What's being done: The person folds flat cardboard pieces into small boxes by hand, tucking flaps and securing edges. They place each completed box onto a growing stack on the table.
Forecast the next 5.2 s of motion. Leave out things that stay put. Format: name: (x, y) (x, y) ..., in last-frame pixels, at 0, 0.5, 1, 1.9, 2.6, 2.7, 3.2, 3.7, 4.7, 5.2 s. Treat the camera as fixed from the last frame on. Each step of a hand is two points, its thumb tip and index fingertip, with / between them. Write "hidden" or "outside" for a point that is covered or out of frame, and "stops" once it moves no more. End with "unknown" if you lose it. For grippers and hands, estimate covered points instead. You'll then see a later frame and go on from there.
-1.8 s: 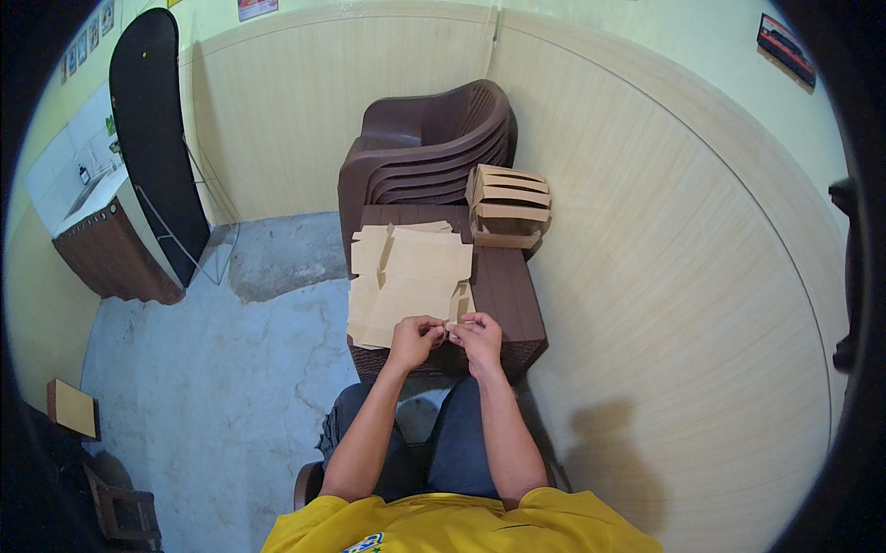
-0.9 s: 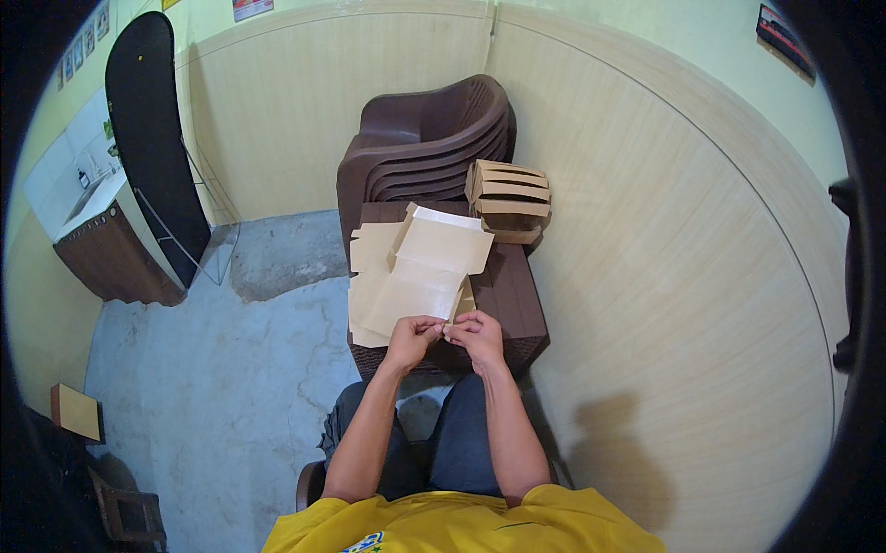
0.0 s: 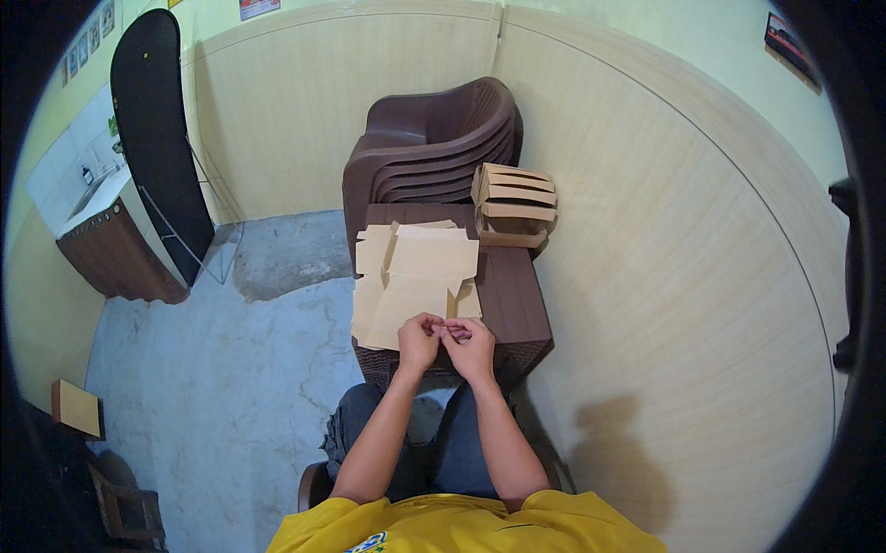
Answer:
brown cardboard box blank: (422, 279) (424, 278) (428, 278) (434, 267) (433, 267) (437, 266) (448, 274) (465, 297) (460, 306) (460, 308)
left hand: (440, 327)/(438, 323) (361, 334)/(361, 314) (385, 327)/(369, 316) (413, 329)/(402, 322) (416, 336)/(408, 332) (415, 334)/(408, 332) (416, 349)/(405, 340) (411, 337)/(407, 320) (411, 330)/(415, 335) (413, 334)/(412, 339)
right hand: (442, 330)/(447, 322) (467, 313)/(478, 301) (407, 328)/(411, 324) (420, 332)/(423, 315) (423, 338)/(419, 328) (423, 335)/(419, 327) (419, 324)/(424, 311) (424, 312)/(425, 308) (421, 333)/(425, 329) (420, 340)/(423, 337)

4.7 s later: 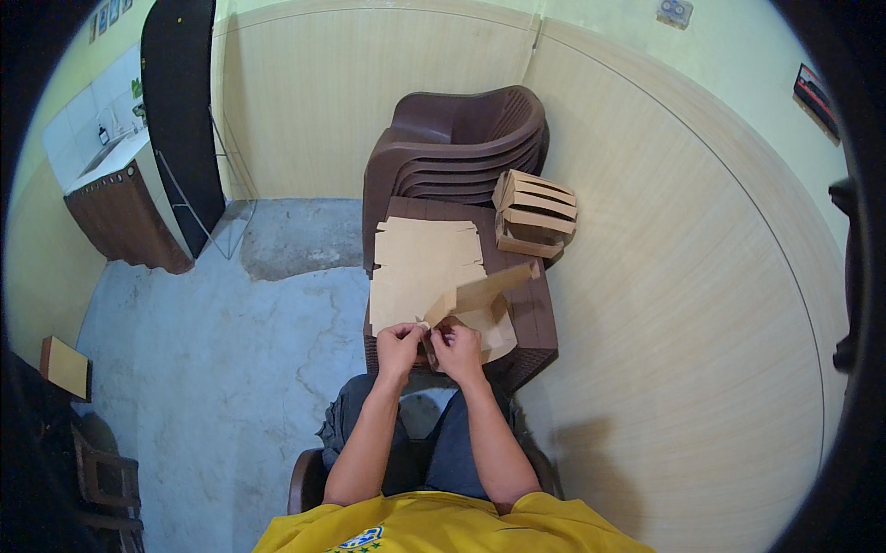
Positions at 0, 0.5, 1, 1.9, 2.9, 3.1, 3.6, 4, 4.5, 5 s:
brown cardboard box blank: (473, 307) (473, 309) (473, 312) (490, 327) (490, 332) (496, 346) (493, 348) (458, 318) (453, 310) (443, 319)
left hand: (422, 325)/(425, 331) (423, 329)/(421, 335) (425, 336)/(424, 341) (446, 334)/(441, 329) (448, 338)/(443, 321) (449, 337)/(444, 319) (443, 329)/(442, 321) (414, 319)/(411, 307) (422, 310)/(412, 306) (423, 322)/(407, 324)
right hand: (432, 329)/(436, 326) (430, 337)/(432, 334) (431, 339)/(434, 339) (468, 333)/(468, 319) (461, 334)/(461, 318) (466, 335)/(468, 318) (458, 338)/(463, 322) (461, 332)/(461, 317) (480, 324)/(492, 311) (476, 326)/(478, 314)

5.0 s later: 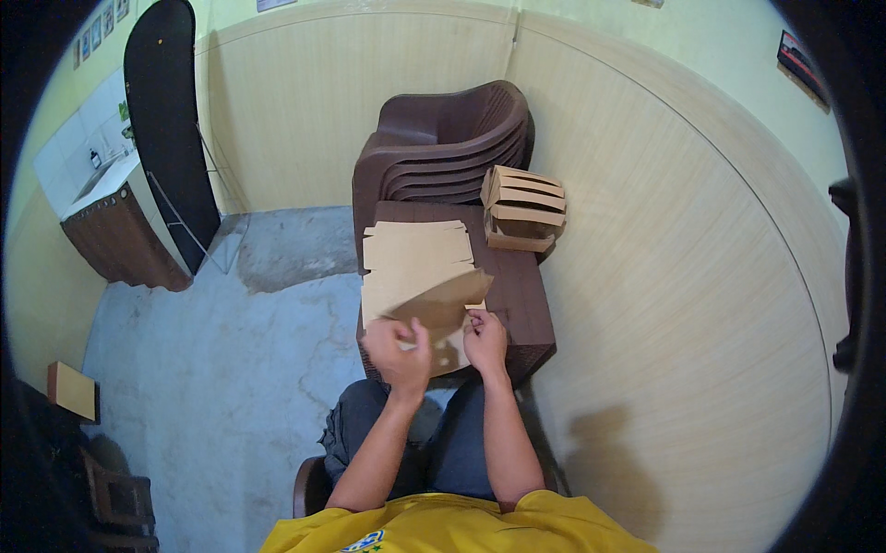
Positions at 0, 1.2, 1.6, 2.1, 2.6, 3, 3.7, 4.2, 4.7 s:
brown cardboard box blank: (436, 319) (411, 326) (405, 341) (405, 343) (405, 345) (401, 344) (411, 285) (405, 284) (416, 273)
left hand: (413, 324)/(397, 327) (440, 331)/(442, 323) (444, 342)/(443, 329) (447, 343)/(448, 332) (452, 339)/(452, 335) (447, 328)/(447, 322) (446, 319)/(440, 306) (448, 288)/(445, 263) (441, 309)/(453, 283)
right hand: (469, 324)/(471, 313) (459, 332)/(458, 318) (456, 333)/(459, 321) (455, 335)/(462, 324) (454, 338)/(459, 330) (453, 330)/(452, 321) (459, 308)/(464, 297) (456, 307)/(456, 276) (452, 293)/(453, 287)

